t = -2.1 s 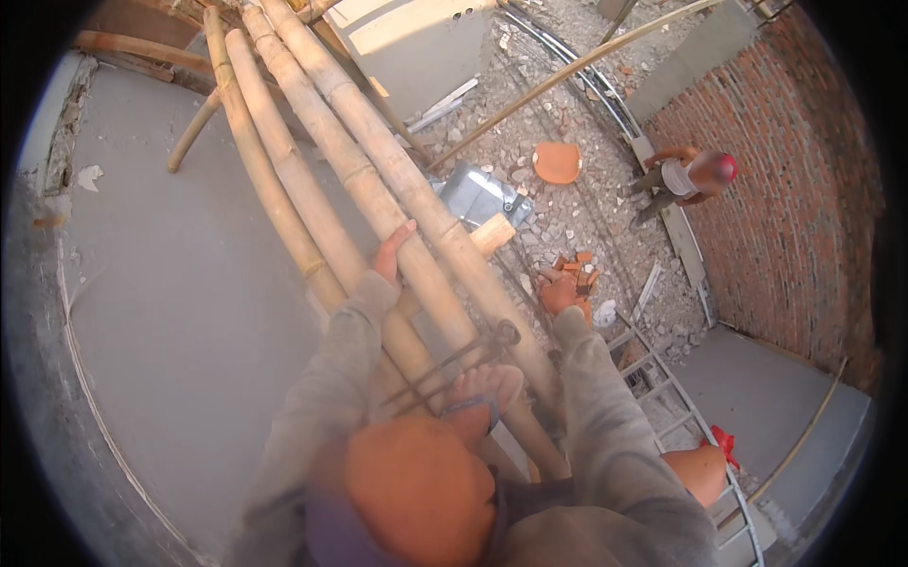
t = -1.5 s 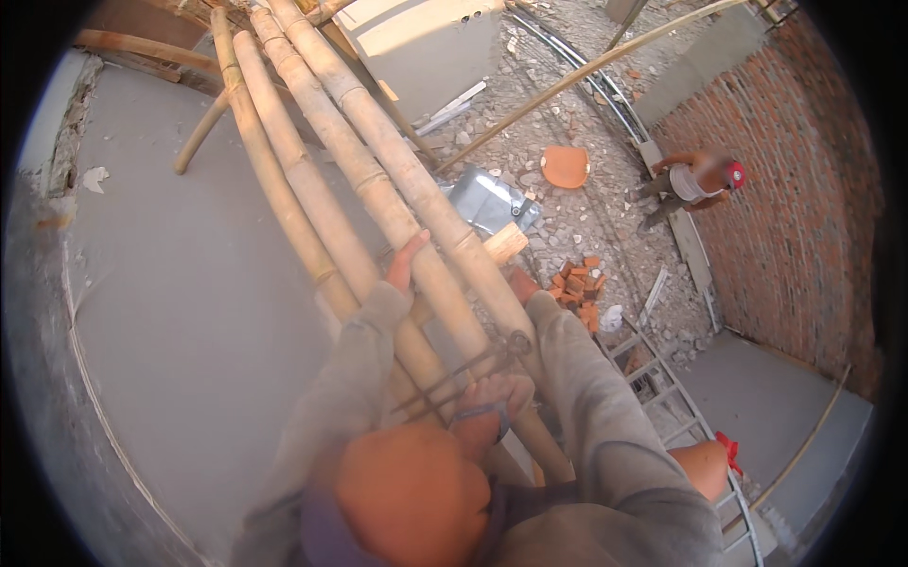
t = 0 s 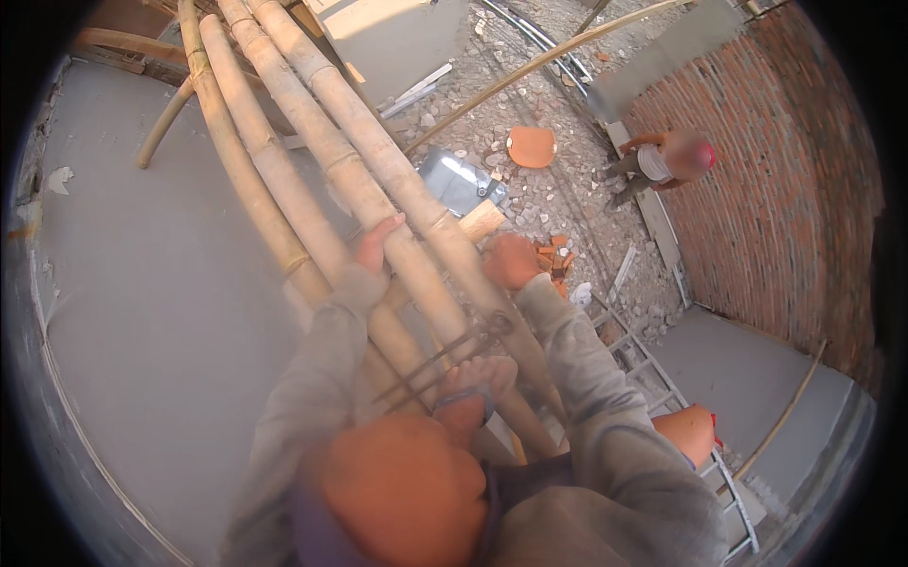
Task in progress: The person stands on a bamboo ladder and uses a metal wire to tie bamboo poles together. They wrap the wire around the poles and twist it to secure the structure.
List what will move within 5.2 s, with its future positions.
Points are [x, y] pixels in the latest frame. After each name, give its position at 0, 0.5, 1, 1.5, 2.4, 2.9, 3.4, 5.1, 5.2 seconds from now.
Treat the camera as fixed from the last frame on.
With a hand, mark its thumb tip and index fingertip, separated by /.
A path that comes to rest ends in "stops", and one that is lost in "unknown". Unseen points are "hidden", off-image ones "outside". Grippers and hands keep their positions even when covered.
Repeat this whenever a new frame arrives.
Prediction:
short split bamboo slat: [445, 255] [443, 253] [432, 247] [449, 250] [588, 236] [264, 142] hidden hidden hidden
left hand: [398, 216]/[403, 215] [396, 214]/[402, 212] [383, 215]/[392, 212] [390, 223]/[400, 222] [574, 275]/[612, 222] [307, 203]/[298, 179] [399, 196]/[391, 176] outside outside
right hand: [486, 258]/[487, 256] [489, 262]/[497, 258] [558, 275]/[551, 279] [490, 179]/[494, 186] [707, 214]/[704, 218] [722, 253]/[725, 259] [677, 419]/[670, 421] [568, 498]/[571, 498] [566, 498]/[570, 497]

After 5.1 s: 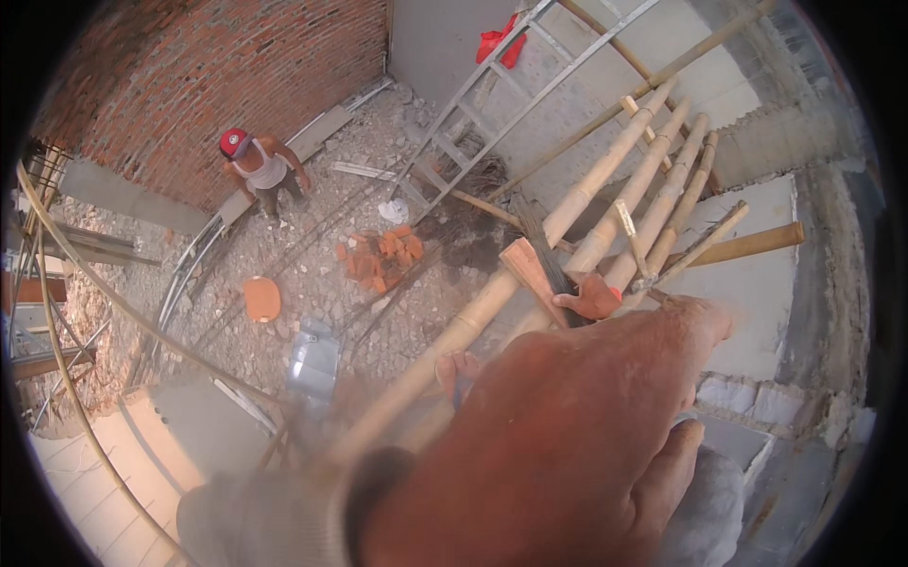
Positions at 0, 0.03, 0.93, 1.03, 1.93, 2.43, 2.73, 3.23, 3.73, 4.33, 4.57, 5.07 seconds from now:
looped bundle of tie wire: [546, 258] [547, 259] [232, 344] [116, 381] [132, 399] [133, 382] [150, 363] [166, 352] [171, 359] [168, 377] [168, 377] [161, 371]
thin strand of tie wire: hidden hidden hidden hidden [192, 298] [158, 260] [177, 244] [202, 121] [217, 237] [220, 260] [219, 258] [207, 275]
left hand: [677, 436]/[739, 309] [675, 431]/[738, 309] [202, 276]/[197, 240] [132, 304]/[139, 268] [132, 313]/[153, 285] [146, 286]/[161, 254] [159, 295]/[166, 269] [174, 286]/[185, 267] [182, 260]/[206, 247] [183, 267]/[201, 253] stops
right hand: [560, 296]/[569, 277] [561, 298]/[567, 279] [107, 271]/[137, 232] [92, 355]/[99, 297] [179, 335]/[180, 313] [142, 304]/[164, 276] [148, 271]/[195, 235] unknown

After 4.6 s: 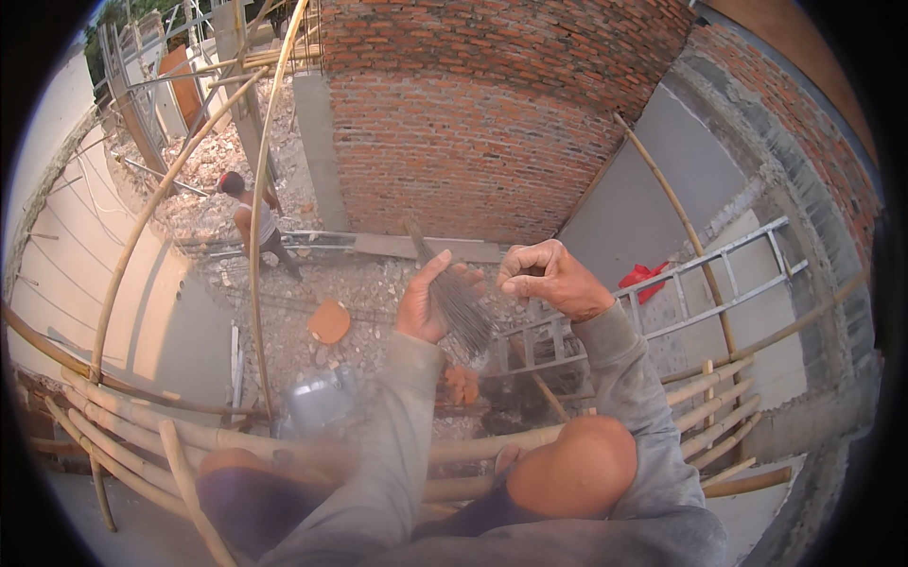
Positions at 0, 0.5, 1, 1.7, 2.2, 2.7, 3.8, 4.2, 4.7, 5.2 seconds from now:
looped bundle of tie wire: [451, 293] [431, 286] [189, 215] [166, 473] [162, 476] [139, 495] stops
thin strand of tie wire: [492, 278] [526, 282] [615, 280] [452, 252] [354, 266] [356, 224] [365, 199] [394, 186] [389, 201] [366, 186]
left hand: [445, 257]/[455, 263] [431, 251]/[442, 257] [219, 194]/[216, 203] [178, 502]/[159, 485] [182, 334]/[161, 293] [353, 209]/[336, 172] [330, 221]/[332, 210] [355, 226]/[358, 230] [383, 235]/[383, 235] [353, 206]/[357, 206]
right hand: [504, 289]/[506, 291] [563, 301]/[562, 301] [701, 236]/[691, 232] [445, 231]/[464, 225] [343, 237]/[356, 231] [365, 248]/[351, 233] [411, 191]/[412, 185] [424, 101]/[387, 120] [406, 91]/[346, 137] [382, 166]/[381, 172]

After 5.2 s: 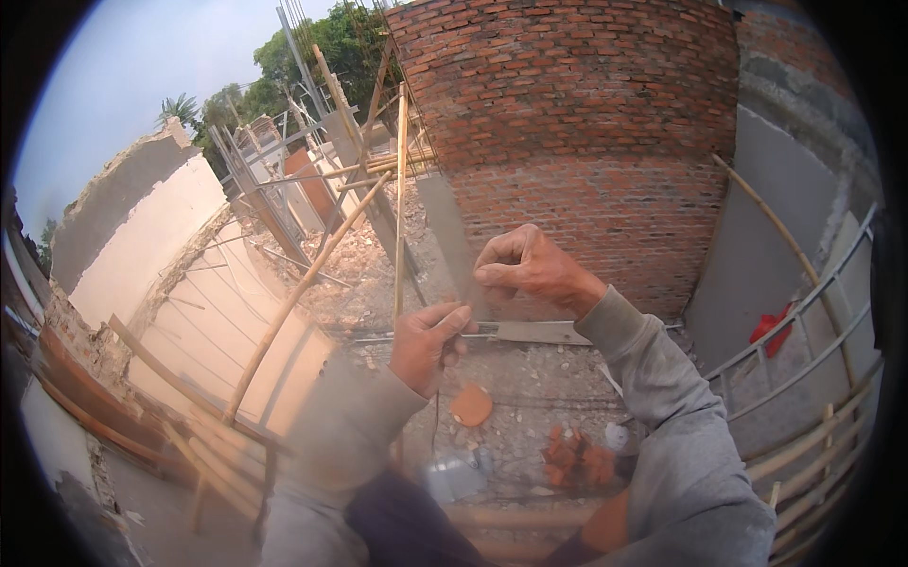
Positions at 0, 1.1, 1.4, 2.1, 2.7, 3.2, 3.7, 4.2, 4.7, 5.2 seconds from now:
thin strand of tie wire: [472, 293] [475, 286] [499, 267] [702, 391] [544, 446] hidden hidden hidden hidden hidden
hammer with pale wooden handle: hidden hidden hidden [767, 519] [767, 519] [767, 519] [767, 519] [767, 519] [768, 514] [757, 496]
left hand: [463, 310]/[470, 308] [460, 303]/[466, 297] [466, 311]/[473, 306] [452, 379]/[453, 374] [469, 373]/[469, 371] [454, 364]/[459, 360] [425, 354]/[427, 354] [401, 358]/[403, 350] [445, 373]/[452, 371] [480, 369]/[482, 369]
right hand: [480, 278]/[482, 282] [489, 267]/[491, 274] [526, 202]/[526, 209] unknown

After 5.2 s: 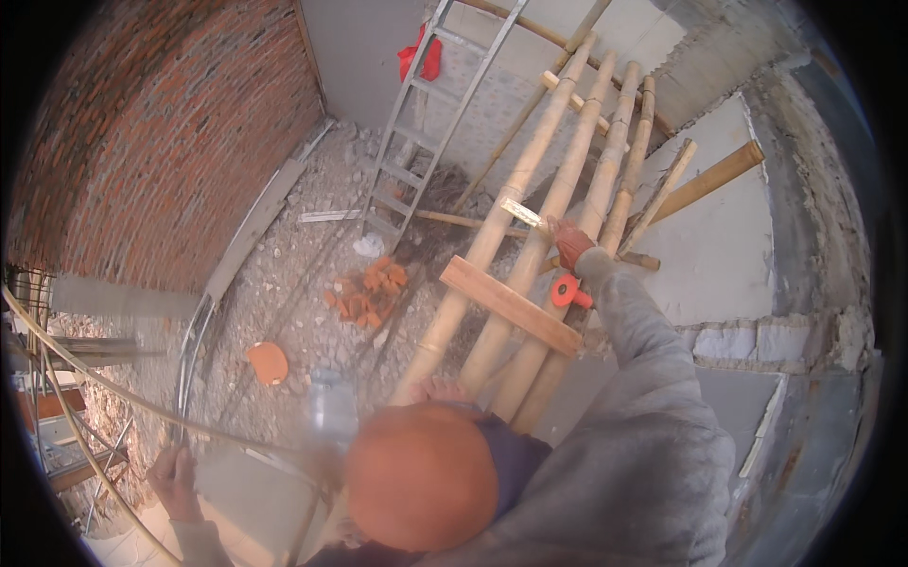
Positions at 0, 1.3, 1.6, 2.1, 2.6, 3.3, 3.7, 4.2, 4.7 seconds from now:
thin strand of tie wire: hidden [228, 401] [248, 357] [173, 406] [186, 444] [230, 431] [229, 416] [181, 429] [194, 383]
hammer with pale wooden handle: [538, 223] [553, 240] hidden hidden hidden hidden hidden hidden hidden
left hand: [186, 452]/[188, 446] [213, 426]/[214, 418] [218, 413]/[224, 408] [175, 431]/[182, 421] [225, 430]/[220, 417] [237, 442]/[237, 438] [247, 421]/[242, 417] [200, 416]/[199, 403] [197, 422]/[194, 416]
right hand: [565, 249]/[552, 218] [560, 213]/[565, 182] [325, 277]/[278, 256] [172, 393]/[185, 383] [187, 485]/[156, 466] [219, 420]/[210, 415] [233, 414]/[227, 417] [175, 457]/[176, 442] [209, 351]/[209, 332]

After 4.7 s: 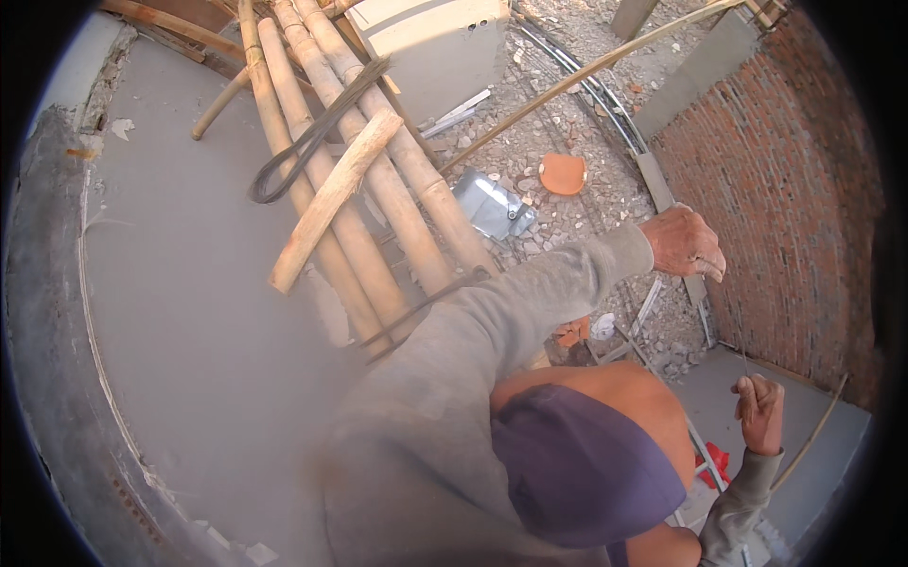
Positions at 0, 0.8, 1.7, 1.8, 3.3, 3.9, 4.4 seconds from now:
short split bamboo slat: [333, 198] [333, 198] [333, 198] [333, 198] [547, 228] [491, 221] [413, 269]
thin strand of tie wire: [738, 326] [724, 364] [720, 317] [719, 318] [639, 297] [595, 299] hidden
left hand: [712, 279]/[712, 271] [709, 371]/[720, 363] [666, 286]/[676, 289] [665, 286]/[675, 288] [520, 251]/[526, 210] [291, 269]/[300, 270] [302, 256]/[288, 258]
right hand: [744, 381]/[745, 374] [708, 372]/[703, 378] [745, 349]/[752, 334] [741, 350]/[746, 338] [679, 217]/[665, 227] [613, 242]/[604, 251] [500, 229]/[500, 240]

